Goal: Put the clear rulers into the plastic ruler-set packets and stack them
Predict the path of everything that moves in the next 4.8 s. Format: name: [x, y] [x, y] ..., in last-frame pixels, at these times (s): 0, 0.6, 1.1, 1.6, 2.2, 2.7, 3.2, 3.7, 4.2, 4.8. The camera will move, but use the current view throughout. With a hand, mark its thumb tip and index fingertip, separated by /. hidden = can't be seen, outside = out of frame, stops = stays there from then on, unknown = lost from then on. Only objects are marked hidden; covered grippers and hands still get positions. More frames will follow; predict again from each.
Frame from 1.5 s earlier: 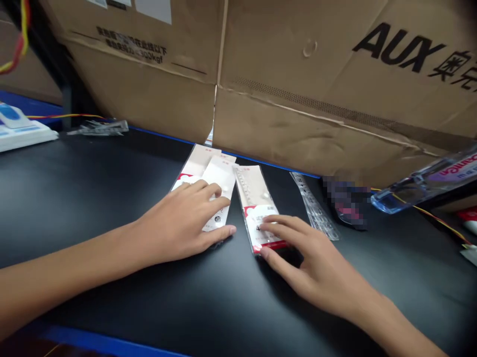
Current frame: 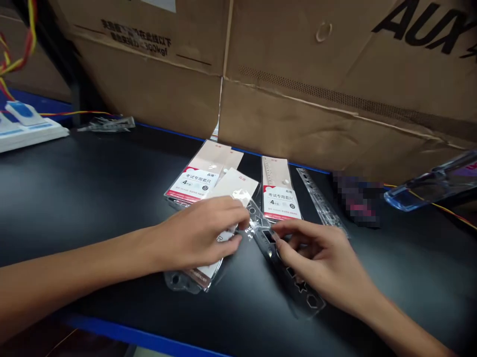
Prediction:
ruler-set packet with brown trim: [214, 228] [210, 222] [211, 222] [218, 224] [225, 242] [225, 244] [226, 247] [222, 251] [224, 259] [244, 267]
clear stencil ruler: [283, 258] [297, 269] [290, 266] [273, 275] [249, 251] [229, 264] [213, 277] [218, 282] hidden hidden
left hand: [236, 234]/[241, 232] [227, 221]/[224, 206] [229, 217]/[223, 207] [235, 216]/[229, 212] [244, 234]/[238, 233] [247, 239]/[239, 237] [246, 244]/[236, 245] [241, 230]/[234, 238] [243, 227]/[236, 241] [254, 224]/[241, 210]
right hand: [273, 243]/[269, 237] [293, 255]/[295, 264] [285, 245]/[278, 239] [301, 349]/[278, 234] [257, 344]/[260, 252] [241, 333]/[243, 257] [243, 323]/[235, 276] [258, 297]/[241, 271] [254, 302]/[231, 274] [291, 263]/[272, 252]

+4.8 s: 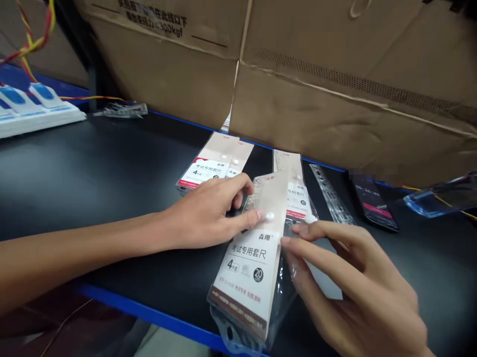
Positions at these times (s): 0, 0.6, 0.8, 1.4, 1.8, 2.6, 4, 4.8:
ruler-set packet with brown trim: [253, 258] [251, 260] [250, 259] [250, 256] [259, 256] [297, 217] [295, 189] [295, 189]
ruler-set packet with red trim: [209, 163] [209, 163] [209, 163] [209, 163] [209, 163] [209, 163] [225, 168] [275, 238]
clear stencil ruler: hidden hidden hidden hidden hidden [337, 206] [311, 217] [307, 268]
left hand: [264, 216]/[252, 201] [253, 236]/[255, 218] [252, 237]/[263, 221] [254, 238]/[266, 229] [255, 242]/[251, 214] [266, 244]/[268, 207] [222, 164]/[226, 160] [274, 258]/[291, 227]
right hand: [302, 259]/[284, 245] [277, 246]/[265, 233] [278, 246]/[264, 230] [274, 246]/[264, 239] [278, 245]/[275, 238] [315, 194]/[319, 183] [315, 212]/[312, 195] [297, 225]/[298, 225]

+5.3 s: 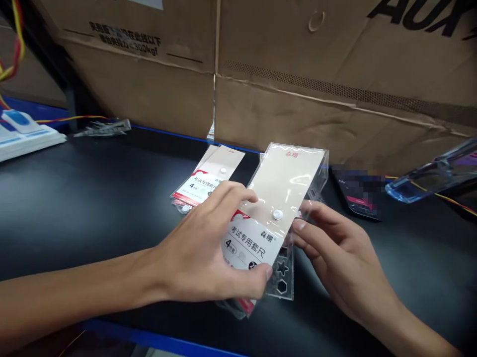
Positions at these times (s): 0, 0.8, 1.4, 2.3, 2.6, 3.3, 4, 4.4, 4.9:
ruler-set packet with red trim: [273, 220] [227, 185] [234, 195] [249, 225] [250, 233] [271, 227] [286, 203] stops
clear stencil ruler: [285, 253] [287, 252] [256, 231] [259, 227] [260, 219] [266, 200] hidden hidden hidden
clear stencil ruler: hidden [314, 202] [314, 202] [314, 202] [314, 202] [318, 202] [320, 202] [316, 199] [340, 175]
left hand: [259, 260]/[260, 203] [230, 204]/[228, 188] [238, 215]/[237, 196] [253, 232]/[251, 216] [259, 236]/[252, 217] [259, 257]/[269, 232] [219, 186]/[208, 174] [216, 181]/[205, 154] [226, 193]/[225, 177]
right hand: [291, 220]/[286, 206] [275, 278]/[280, 210] [259, 300]/[270, 209] [265, 275]/[262, 251] [259, 285]/[233, 257] [282, 224]/[274, 209] [309, 179]/[304, 170] [314, 200]/[312, 194] [346, 183]/[345, 163]

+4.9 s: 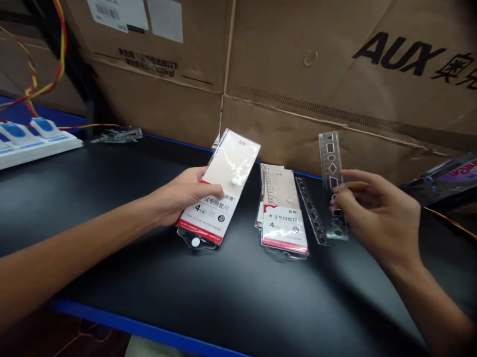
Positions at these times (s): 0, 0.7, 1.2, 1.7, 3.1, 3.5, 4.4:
ruler-set packet with red trim: [219, 189] [225, 201] [218, 197] [236, 233] [233, 231] [246, 229] [289, 219]
clear stencil ruler: [333, 185] [256, 233] [256, 254] [260, 245] [249, 228] [250, 215] [289, 201]
left hand: [231, 198]/[230, 184] [248, 206]/[241, 191] [235, 196]/[234, 184] [267, 236]/[271, 208] [253, 206]/[252, 197] [265, 234]/[271, 222] [267, 280]/[269, 274]
right hand: [338, 193]/[338, 176] [258, 304]/[257, 220] [268, 349]/[260, 243] [260, 313]/[273, 238] [282, 267]/[264, 242] [280, 235]/[278, 237] [305, 207]/[302, 201]

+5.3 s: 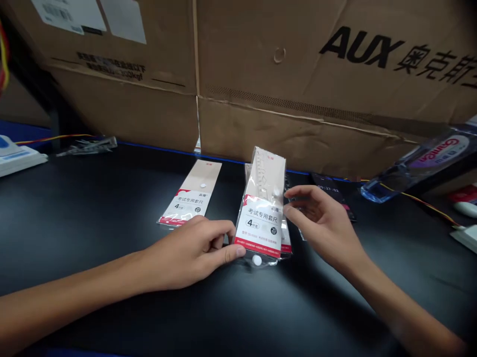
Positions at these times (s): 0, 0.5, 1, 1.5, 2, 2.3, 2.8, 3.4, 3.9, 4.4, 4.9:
ruler-set packet with red trim: [262, 204] [268, 213] [264, 197] stops
ruler-set packet with red trim: [191, 194] [191, 194] [198, 185] [195, 188] [198, 188] [202, 184] [196, 192] [199, 196] [194, 197] [198, 216] [206, 195]
clear stencil ruler: [288, 192] [288, 192] [288, 192] [288, 192] [288, 192] [288, 192] [296, 208] [306, 218] [300, 231] [302, 250] [299, 266]
left hand: [249, 250]/[225, 256] [255, 263]/[240, 240] [225, 223]/[224, 219] [201, 195]/[195, 187] [198, 199]/[206, 174] [198, 200]/[211, 177] [211, 213]/[226, 210] [212, 208]/[203, 183] [207, 199]/[201, 178] [211, 218]/[206, 188] [203, 202]/[212, 183]
right hand: [284, 206]/[287, 197] [271, 273]/[258, 208] [269, 233]/[265, 222] [267, 238]/[264, 222] [268, 229]/[266, 215] [266, 231]/[266, 209] [297, 203]/[299, 198] [299, 211]/[301, 208] [294, 217]/[303, 224] [288, 214]/[284, 198] [285, 227]/[290, 198]

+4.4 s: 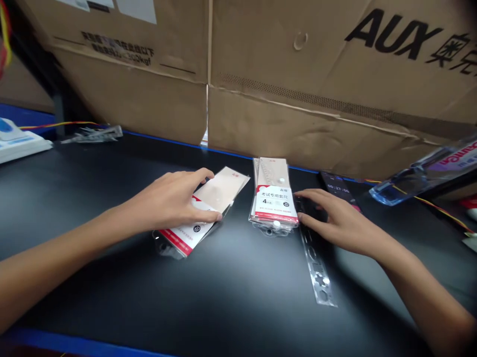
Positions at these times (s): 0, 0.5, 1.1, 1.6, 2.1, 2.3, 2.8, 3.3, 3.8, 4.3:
ruler-set packet with red trim: [204, 210] [213, 189] [227, 202] [235, 199] [241, 213] [245, 216] [247, 212] [250, 215] [247, 214] [253, 215]
clear stencil ruler: [314, 250] [310, 266] [303, 257] [321, 282] [299, 211] [300, 210] [261, 214] [260, 217] [264, 213] [266, 210]
left hand: [219, 214]/[213, 183] [213, 196]/[221, 177] [226, 213]/[245, 186] [219, 214]/[228, 220] [228, 236]/[240, 230] [231, 237]/[248, 232] [234, 230]/[251, 226] [224, 236]/[244, 237] [228, 234]/[243, 227] [234, 239]/[239, 227]
right hand: [299, 213]/[293, 196] [295, 225]/[299, 196] [302, 237]/[303, 201] [320, 255]/[311, 216] [324, 194]/[350, 184] [325, 191]/[356, 183] [290, 219]/[301, 210] [291, 220]/[289, 196] [289, 226]/[297, 208] [301, 215]/[310, 202]

